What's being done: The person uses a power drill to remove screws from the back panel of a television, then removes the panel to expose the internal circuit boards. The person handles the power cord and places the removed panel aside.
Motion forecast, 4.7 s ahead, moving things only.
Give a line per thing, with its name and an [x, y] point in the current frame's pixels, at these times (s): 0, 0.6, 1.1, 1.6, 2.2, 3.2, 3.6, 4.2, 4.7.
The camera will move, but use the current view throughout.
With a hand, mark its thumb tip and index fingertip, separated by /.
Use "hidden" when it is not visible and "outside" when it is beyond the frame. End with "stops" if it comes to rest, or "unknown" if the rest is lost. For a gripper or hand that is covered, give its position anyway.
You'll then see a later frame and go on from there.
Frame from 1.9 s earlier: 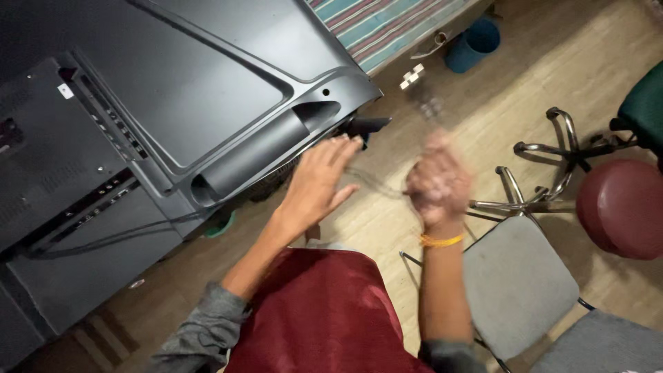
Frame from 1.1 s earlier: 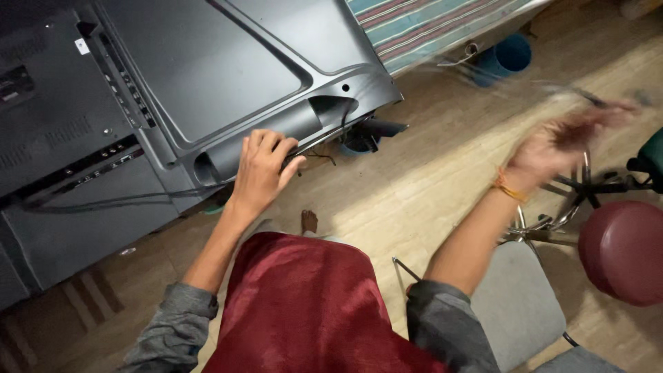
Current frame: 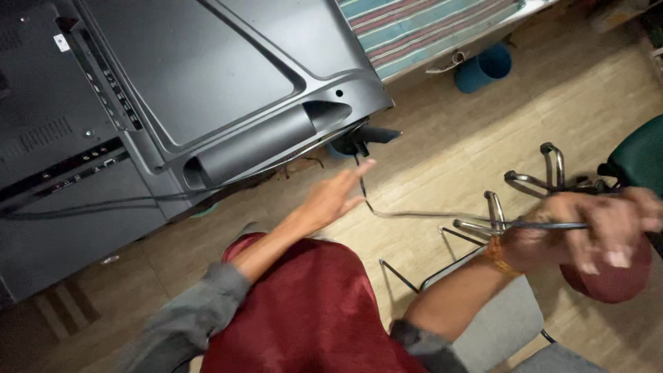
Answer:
black power cord: [363, 192] [378, 177] [434, 102] [328, 191] [360, 152] [218, 227] [125, 302] [41, 304] outside
wooden drawer with white front: hidden hidden hidden hidden hidden hidden hidden [259, 166] [280, 173]
left hand: [362, 198]/[365, 165] [389, 178]/[383, 176] [471, 93]/[458, 74] [341, 222]/[324, 221] [383, 201]/[380, 195] [248, 209]/[268, 214] [135, 274]/[153, 276] [69, 276]/[90, 260] [41, 247]/[86, 228]
right hand: [630, 246]/[649, 225] [538, 259]/[518, 260] [566, 286]/[561, 293] [515, 218]/[505, 210] [355, 158]/[360, 162] [305, 226]/[297, 209] [259, 171]/[262, 159] [262, 177]/[260, 164] [274, 197]/[270, 187]

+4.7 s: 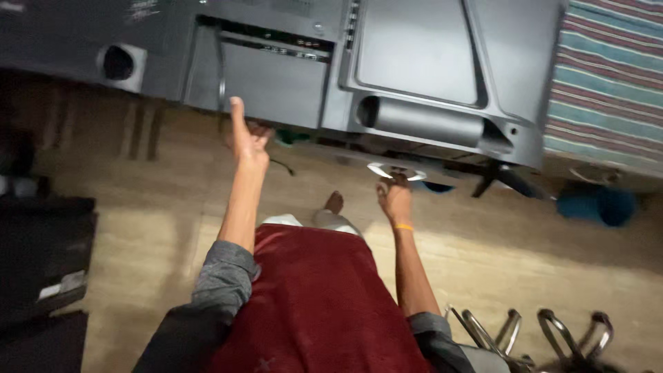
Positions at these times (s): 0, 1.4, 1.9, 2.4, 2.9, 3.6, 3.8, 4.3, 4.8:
wooden drawer with white front: [394, 166] [379, 216] [379, 216] [379, 216] hidden hidden hidden hidden hidden
blue and black cordless drill: hidden [383, 180] [377, 198] [366, 265] [373, 256] [478, 216] [473, 184] [456, 110] [429, 64]
left hand: [234, 88]/[246, 98] [194, 114]/[181, 112] [192, 112]/[188, 114] [204, 110]/[198, 116] [219, 102]/[221, 110] [306, 163]/[313, 173] [317, 158]/[321, 167] [342, 140]/[341, 144] [323, 125]/[323, 130]
right hand: [374, 180]/[378, 170] [369, 188]/[397, 176] [374, 222]/[401, 205] [371, 287]/[383, 261] [373, 276]/[386, 253] [458, 228]/[436, 208] [438, 196]/[449, 179] [440, 137]/[444, 118] [430, 96]/[432, 69]

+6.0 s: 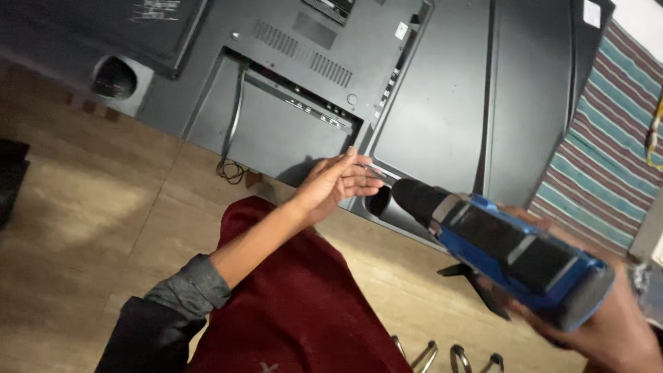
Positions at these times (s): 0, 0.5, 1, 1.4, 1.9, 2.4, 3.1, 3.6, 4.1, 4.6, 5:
blue and black cordless drill: [508, 254] [451, 194] [257, 87] [245, 69] [256, 68] [388, 119] outside outside outside outside outside
left hand: [348, 151]/[366, 163] [291, 133]/[304, 133] [245, 136]/[260, 150] [239, 139]/[252, 147] [241, 135]/[254, 145] [205, 56]/[236, 77] outside outside outside outside outside
right hand: [494, 294]/[505, 232] [439, 237]/[456, 173] [254, 125]/[258, 55] [251, 109]/[239, 31] [241, 111]/[257, 57] [369, 171]/[387, 107] [314, 1]/outside outside outside outside outside

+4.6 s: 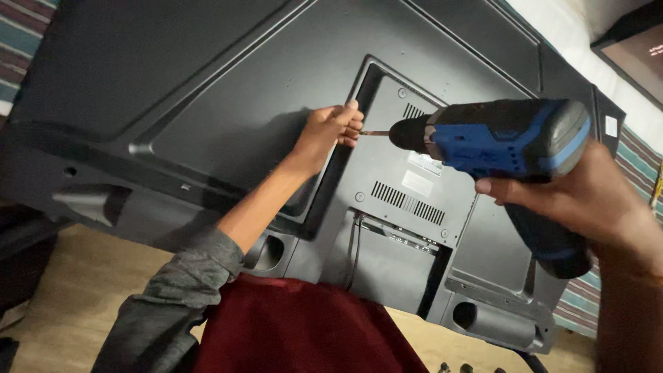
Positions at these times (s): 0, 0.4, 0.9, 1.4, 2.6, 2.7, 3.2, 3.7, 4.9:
blue and black cordless drill: [502, 145] [542, 137] [492, 82] [485, 56] [542, 144] [538, 142] [543, 122] [542, 98] [597, 208]
small black screws: hidden hidden hidden hidden [319, 149] [321, 150] [322, 153] [338, 161] hidden
left hand: [352, 106]/[359, 120] [342, 106]/[342, 121] [323, 103]/[334, 115] [315, 112]/[326, 103] [324, 129]/[340, 138] [323, 130]/[339, 140] [322, 129]/[339, 141] [342, 138]/[357, 153] [384, 145]/[392, 153]
right hand: [486, 196]/[497, 162] [514, 176]/[527, 141] [475, 114]/[483, 94] [468, 91]/[474, 78] [521, 167]/[538, 155] [519, 166]/[539, 153] [521, 146]/[526, 143] [518, 130]/[524, 126] [566, 236]/[584, 214]

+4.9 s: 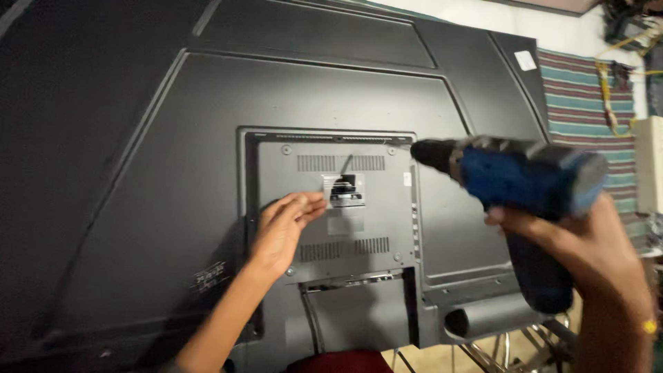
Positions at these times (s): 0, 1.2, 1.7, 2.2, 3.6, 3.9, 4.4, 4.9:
blue and black cordless drill: [518, 181] [510, 233] [503, 230] [501, 228] [563, 281] [572, 282] [520, 283] [491, 254]
small black screws: hidden [294, 258] [291, 263] [286, 270] [383, 215] [375, 222] [360, 234] [362, 240]
left hand: [301, 197]/[314, 199] [296, 238]/[315, 240] [292, 243]/[312, 245] [286, 250]/[305, 249] [386, 195]/[397, 200] [375, 199]/[376, 192] [362, 216]/[373, 213] [352, 218]/[373, 217]
right hand: [499, 224]/[512, 188] [490, 257]/[497, 240] [486, 254]/[493, 241] [485, 252]/[490, 242] [551, 320]/[545, 274] [549, 315]/[551, 274] [512, 312]/[514, 285] [496, 285]/[487, 249]

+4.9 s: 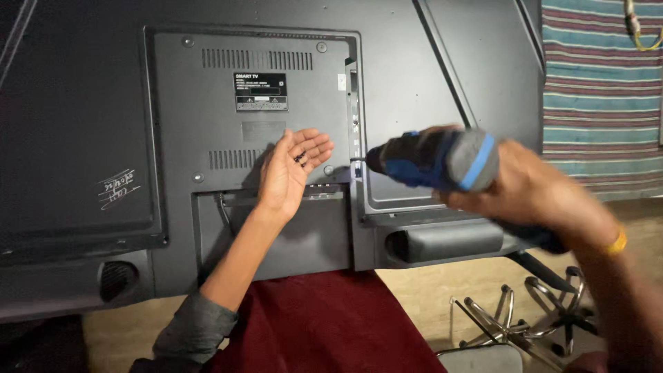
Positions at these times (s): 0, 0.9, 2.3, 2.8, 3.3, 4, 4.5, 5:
blue and black cordless drill: [435, 163] [523, 200] [467, 189] [444, 162] [487, 176] [481, 226] [467, 214] [453, 181]
small black screws: [300, 159] [326, 179] hidden hidden [336, 203] [320, 212] [336, 205] [336, 207]
left hand: [286, 131]/[315, 134] [322, 152]/[341, 157] [349, 182]/[360, 174] [359, 201]/[372, 190] [335, 180]/[354, 180] [316, 188]/[332, 195] [336, 188]/[350, 182] [338, 191]/[349, 184]
right hand: [436, 197]/[433, 159] [502, 253]/[497, 175] [455, 226]/[451, 179] [447, 209]/[429, 146] [486, 218]/[482, 166] [474, 274]/[470, 208] [457, 254]/[456, 205] [453, 216]/[447, 176]

